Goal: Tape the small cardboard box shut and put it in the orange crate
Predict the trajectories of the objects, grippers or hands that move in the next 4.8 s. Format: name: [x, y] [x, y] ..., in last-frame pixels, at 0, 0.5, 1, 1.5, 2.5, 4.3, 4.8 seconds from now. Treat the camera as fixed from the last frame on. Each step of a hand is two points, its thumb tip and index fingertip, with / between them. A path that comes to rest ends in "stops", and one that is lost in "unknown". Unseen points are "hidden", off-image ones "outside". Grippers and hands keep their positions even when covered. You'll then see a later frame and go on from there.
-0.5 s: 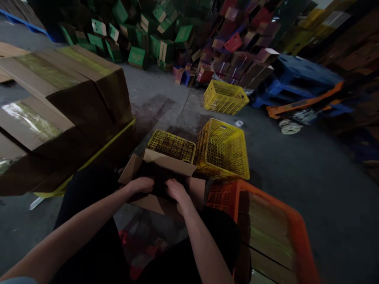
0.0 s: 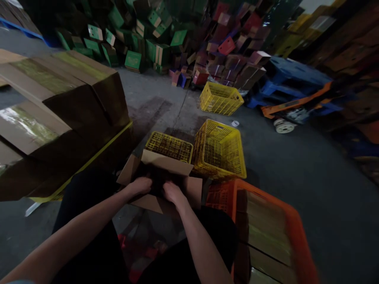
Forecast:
left hand: [149, 187]/[150, 188] [140, 162]/[144, 153] [128, 160]/[127, 154] unknown
right hand: [164, 189]/[163, 188] [155, 193]/[153, 194] [138, 183]/[141, 187] [149, 187]/[149, 183] [189, 206]/[190, 200] [169, 184]/[167, 179] [168, 181]/[165, 174]

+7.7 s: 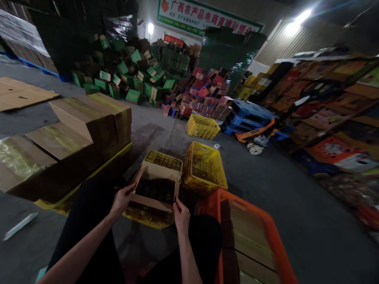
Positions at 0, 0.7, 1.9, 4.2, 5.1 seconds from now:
right hand: [176, 202]/[175, 197] [175, 203]/[172, 196] [170, 204]/[169, 198] [181, 213]/[170, 200] [174, 204]/[171, 202]

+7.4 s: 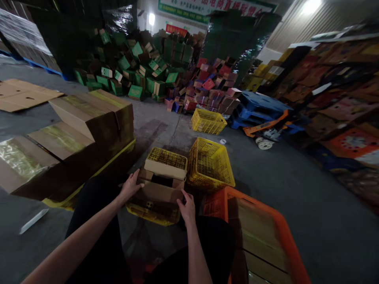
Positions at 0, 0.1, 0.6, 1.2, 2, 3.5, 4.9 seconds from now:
left hand: [141, 183]/[139, 169] [141, 184]/[139, 169] [142, 185]/[138, 170] [143, 185]/[142, 177] [145, 180]/[144, 174] [146, 179]/[144, 171] [141, 176]/[141, 171]
right hand: [180, 199]/[181, 189] [179, 199]/[181, 189] [179, 198]/[181, 189] [177, 198]/[178, 191] [182, 185]/[187, 176] [185, 187]/[183, 185] [184, 189]/[182, 188]

